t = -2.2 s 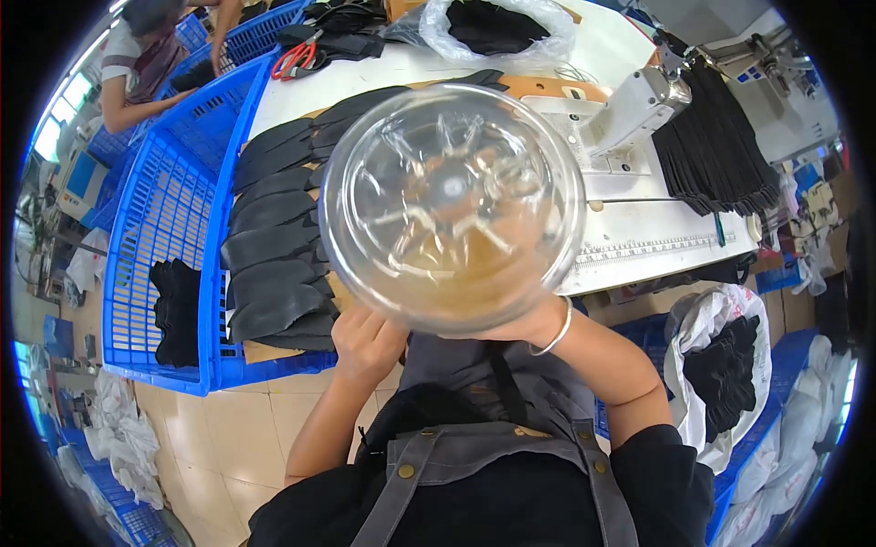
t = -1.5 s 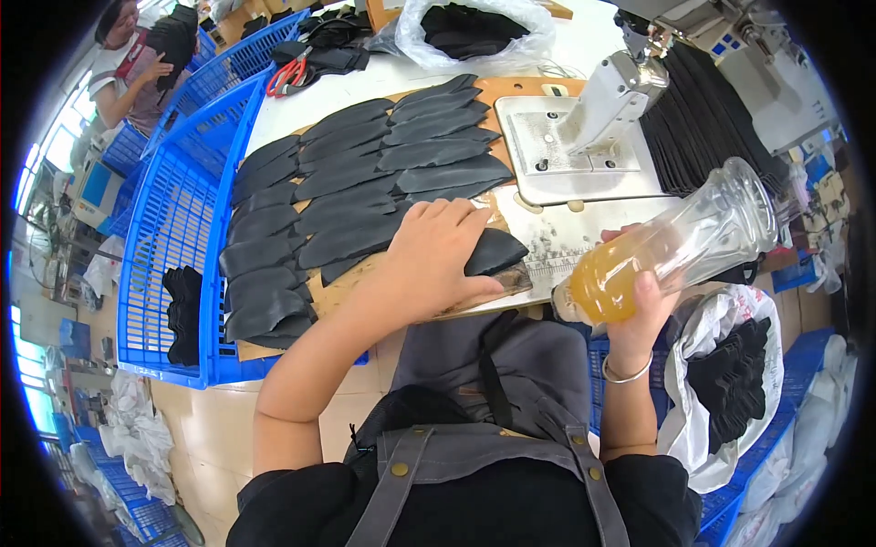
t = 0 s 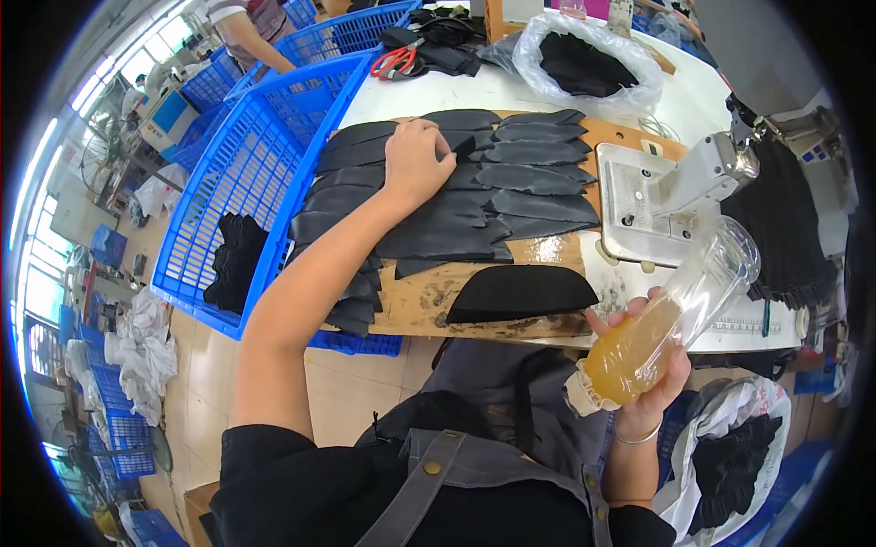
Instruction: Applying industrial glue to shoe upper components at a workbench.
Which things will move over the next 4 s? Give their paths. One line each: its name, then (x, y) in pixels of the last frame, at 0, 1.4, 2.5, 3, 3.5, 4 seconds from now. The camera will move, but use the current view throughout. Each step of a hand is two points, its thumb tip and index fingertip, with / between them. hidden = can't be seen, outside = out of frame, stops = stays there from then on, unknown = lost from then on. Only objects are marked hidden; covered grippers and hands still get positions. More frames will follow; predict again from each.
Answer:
clear plastic glue bottle: (667, 317) (548, 220) (717, 264) (582, 296) (727, 325) (707, 328)
black curved shoe upper piece: (521, 291) (521, 291) (521, 291) (521, 291) (521, 291) (543, 286)
left hand: (448, 155)/(440, 151) (450, 328)/(454, 313) (449, 324)/(460, 306) (446, 329)/(451, 320) (544, 314)/(545, 257) (555, 303)/(559, 257)
right hand: (684, 350)/(650, 286) (463, 310)/(491, 220) (652, 270)/(710, 240) (502, 327)/(559, 242) (714, 332)/(734, 301) (695, 354)/(691, 298)

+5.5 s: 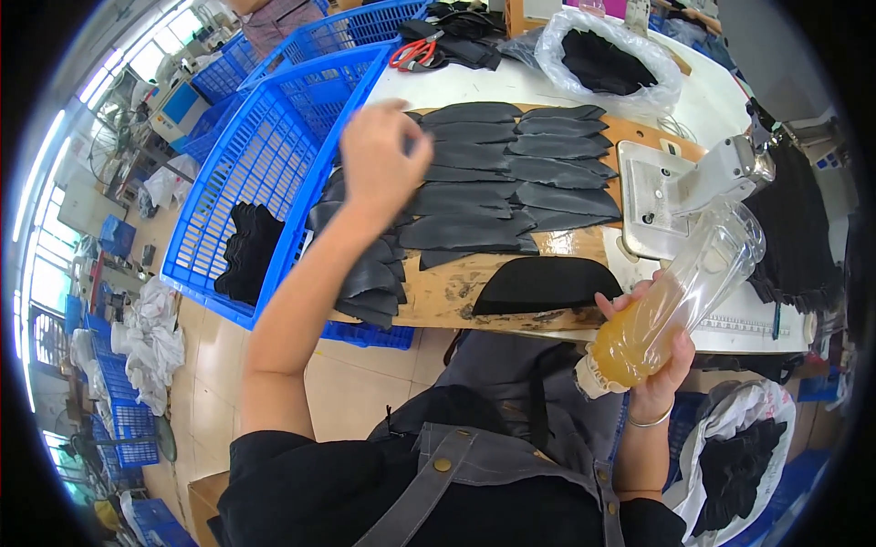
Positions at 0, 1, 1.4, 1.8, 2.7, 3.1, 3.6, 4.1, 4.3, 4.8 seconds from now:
clear plastic glue bottle: (671, 301) (681, 254) (551, 224) (561, 209) (626, 256) (758, 325) (723, 323) (686, 310) (671, 288) (668, 297)
black curved shoe upper piece: (408, 148) (447, 183) stops
black curved shoe upper piece: (547, 284) (547, 284) (547, 284) (547, 284) (547, 284) (547, 284) (571, 280) (557, 273) (563, 239) (408, 177)
left hand: (424, 138)/(410, 139) (478, 316)/(484, 300) (472, 316)/(479, 300) (477, 319)/(484, 299) (469, 313)/(480, 299) (539, 314)/(529, 272) (578, 311)/(578, 260) (579, 272)/(567, 257) (561, 250)/(548, 242) (430, 188)/(414, 185)
right hand: (685, 332)/(652, 269) (636, 302)/(667, 228) (480, 299)/(510, 216) (505, 289)/(531, 217) (534, 313)/(567, 246) (725, 324)/(758, 298) (702, 346)/(724, 301) (700, 344)/(673, 274) (689, 313)/(653, 252) (691, 323)/(652, 260)

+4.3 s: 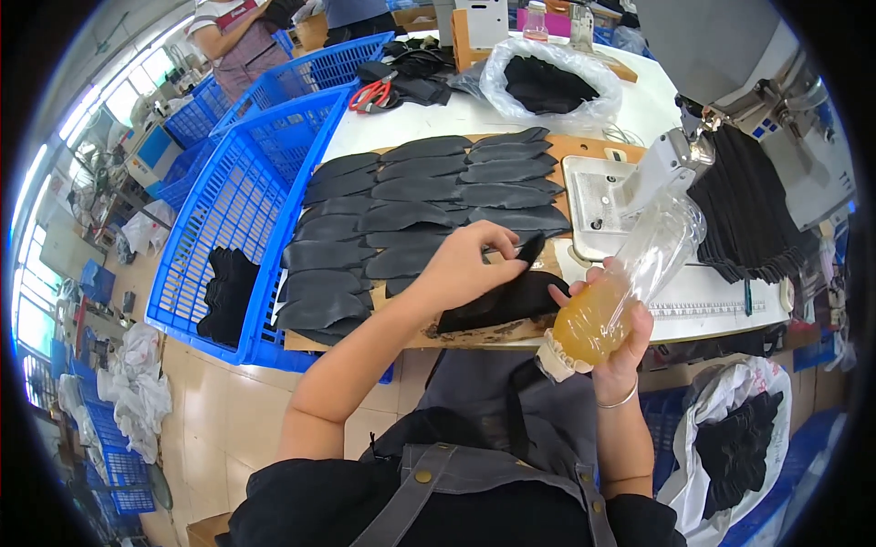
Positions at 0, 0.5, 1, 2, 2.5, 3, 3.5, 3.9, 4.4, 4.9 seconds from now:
clear plastic glue bottle: (624, 287) (621, 295) (631, 300) (621, 303) (622, 302) (623, 305) (675, 296) (687, 319) (679, 316) (585, 233)
black curved shoe upper piece: (517, 257) (369, 215) (525, 291) (408, 211) (433, 253) (431, 264) stops
black curved shoe upper piece: (504, 302) (504, 302) (504, 302) (504, 302) (504, 302) (504, 302) (514, 294) (526, 294) (520, 296) (523, 301)
left hand: (515, 268)/(503, 262) (388, 223)/(374, 222) (530, 296)/(522, 287) (419, 223)/(408, 223) (447, 267)/(438, 263) (444, 270)/(436, 256) (478, 310)/(493, 285) (492, 306)/(504, 296) (480, 325)/(495, 301) (463, 329)/(458, 308)
right hand: (644, 307)/(604, 257) (646, 315)/(602, 264) (651, 326)/(609, 270) (640, 321)/(606, 274) (642, 317)/(608, 274) (643, 320)/(610, 277) (701, 325)/(665, 260) (709, 343)/(679, 284) (697, 339)/(667, 281) (514, 289)/(560, 205)

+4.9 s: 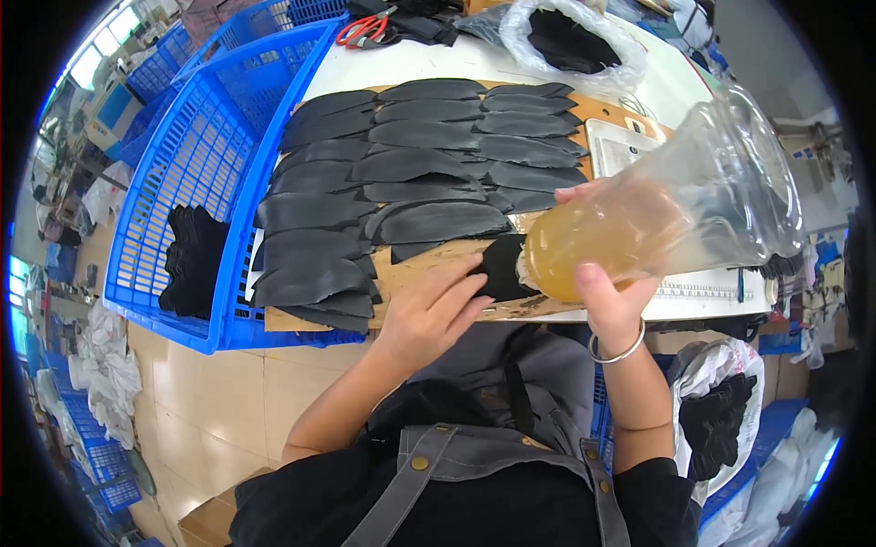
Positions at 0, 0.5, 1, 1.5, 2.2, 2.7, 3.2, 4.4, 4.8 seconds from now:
clear plastic glue bottle: (657, 212) (674, 225) (643, 207) (563, 204) (684, 244) (681, 227) (683, 270) stops
black curved shoe upper piece: (508, 267) (508, 267) (508, 267) (508, 267) (508, 267) (508, 267) (508, 267) (554, 255) (526, 216)
left hand: (478, 299)/(477, 276) (477, 299)/(485, 282) (459, 303)/(470, 289) (454, 306)/(462, 290) (458, 304)/(465, 288) (461, 302)/(464, 288) (580, 291)/(587, 223) (578, 269)/(574, 226) (547, 233)/(526, 229)
right hand: (573, 265)/(625, 174) (619, 265)/(655, 188) (557, 262)/(608, 179) (468, 281)/(490, 216) (592, 284)/(650, 207) (602, 272)/(657, 223) (694, 289)/(677, 250) stops

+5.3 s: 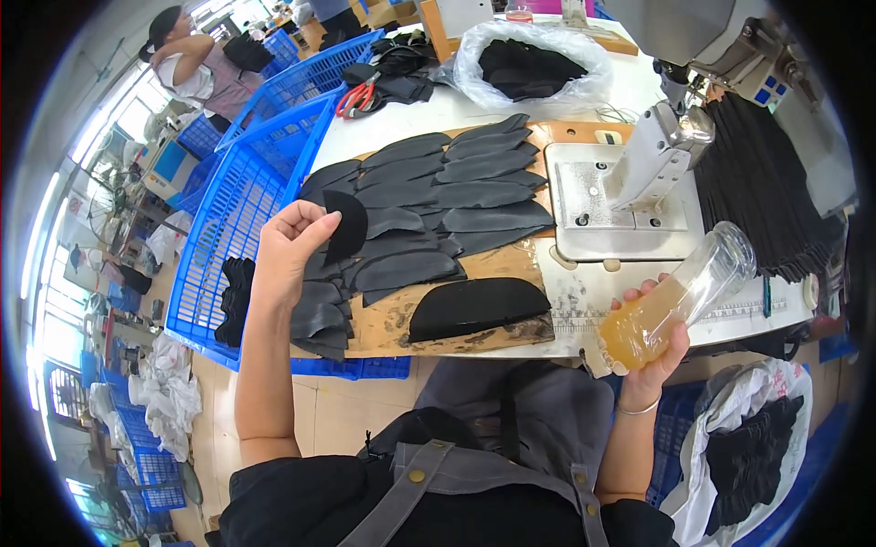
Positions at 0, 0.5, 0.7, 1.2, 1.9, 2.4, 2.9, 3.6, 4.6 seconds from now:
clear plastic glue bottle: (673, 301) (670, 302) (674, 302) (674, 303) (674, 306) (675, 303) (676, 303) (674, 292) (579, 280)
black curved shoe upper piece: (345, 227) (321, 155) (340, 136) (394, 105) (503, 131) (507, 131) (495, 140) stops
left hand: (335, 217)/(326, 223) (304, 131)/(294, 138) (325, 101)/(313, 101) (391, 74)/(384, 74) (520, 139)/(512, 134) (513, 140)/(509, 134) (512, 165)/(496, 162) (435, 340)/(430, 315) (433, 331)/(426, 320)
right hand: (683, 326)/(660, 274) (683, 327)/(659, 274) (684, 329)/(661, 276) (687, 331)/(660, 277) (687, 331)/(664, 279) (685, 327)/(665, 276) (688, 324)/(667, 276) (685, 319)/(662, 260) (543, 324)/(577, 245)

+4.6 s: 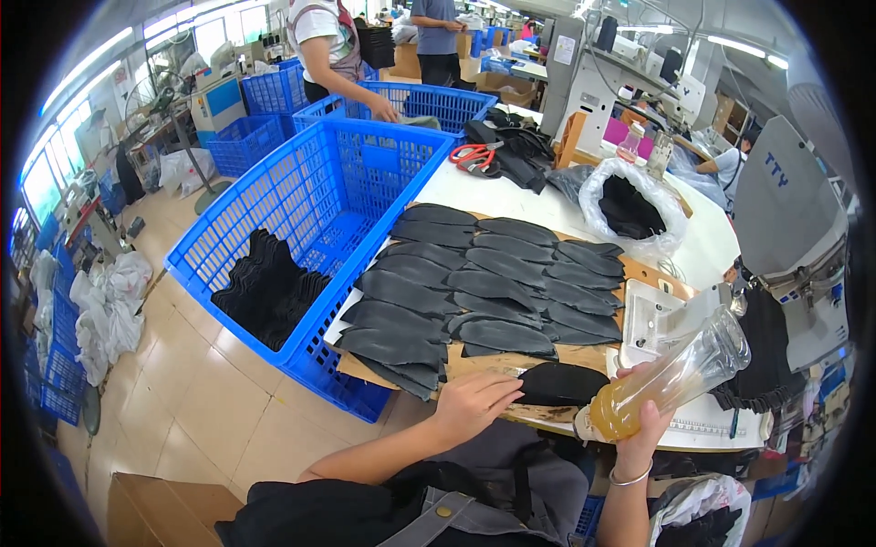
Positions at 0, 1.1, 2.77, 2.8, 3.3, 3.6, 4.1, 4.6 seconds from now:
clear plastic glue bottle: (665, 379) (642, 337) (715, 398) (715, 400) (672, 402) (674, 405) (666, 404) (659, 398)
left hand: (518, 395)/(516, 383) (505, 401)/(513, 387) (510, 401)/(507, 388) (515, 401)/(511, 386) (591, 408)/(601, 368) (590, 404)/(598, 371) (591, 384)/(587, 369) (591, 380)/(588, 371)
right hand: (647, 401)/(659, 358) (582, 375)/(628, 320) (674, 396)/(702, 375) (687, 401)/(707, 379) (676, 413)/(661, 383) (677, 415)/(661, 383) (678, 421)/(653, 378) (671, 419)/(646, 377)

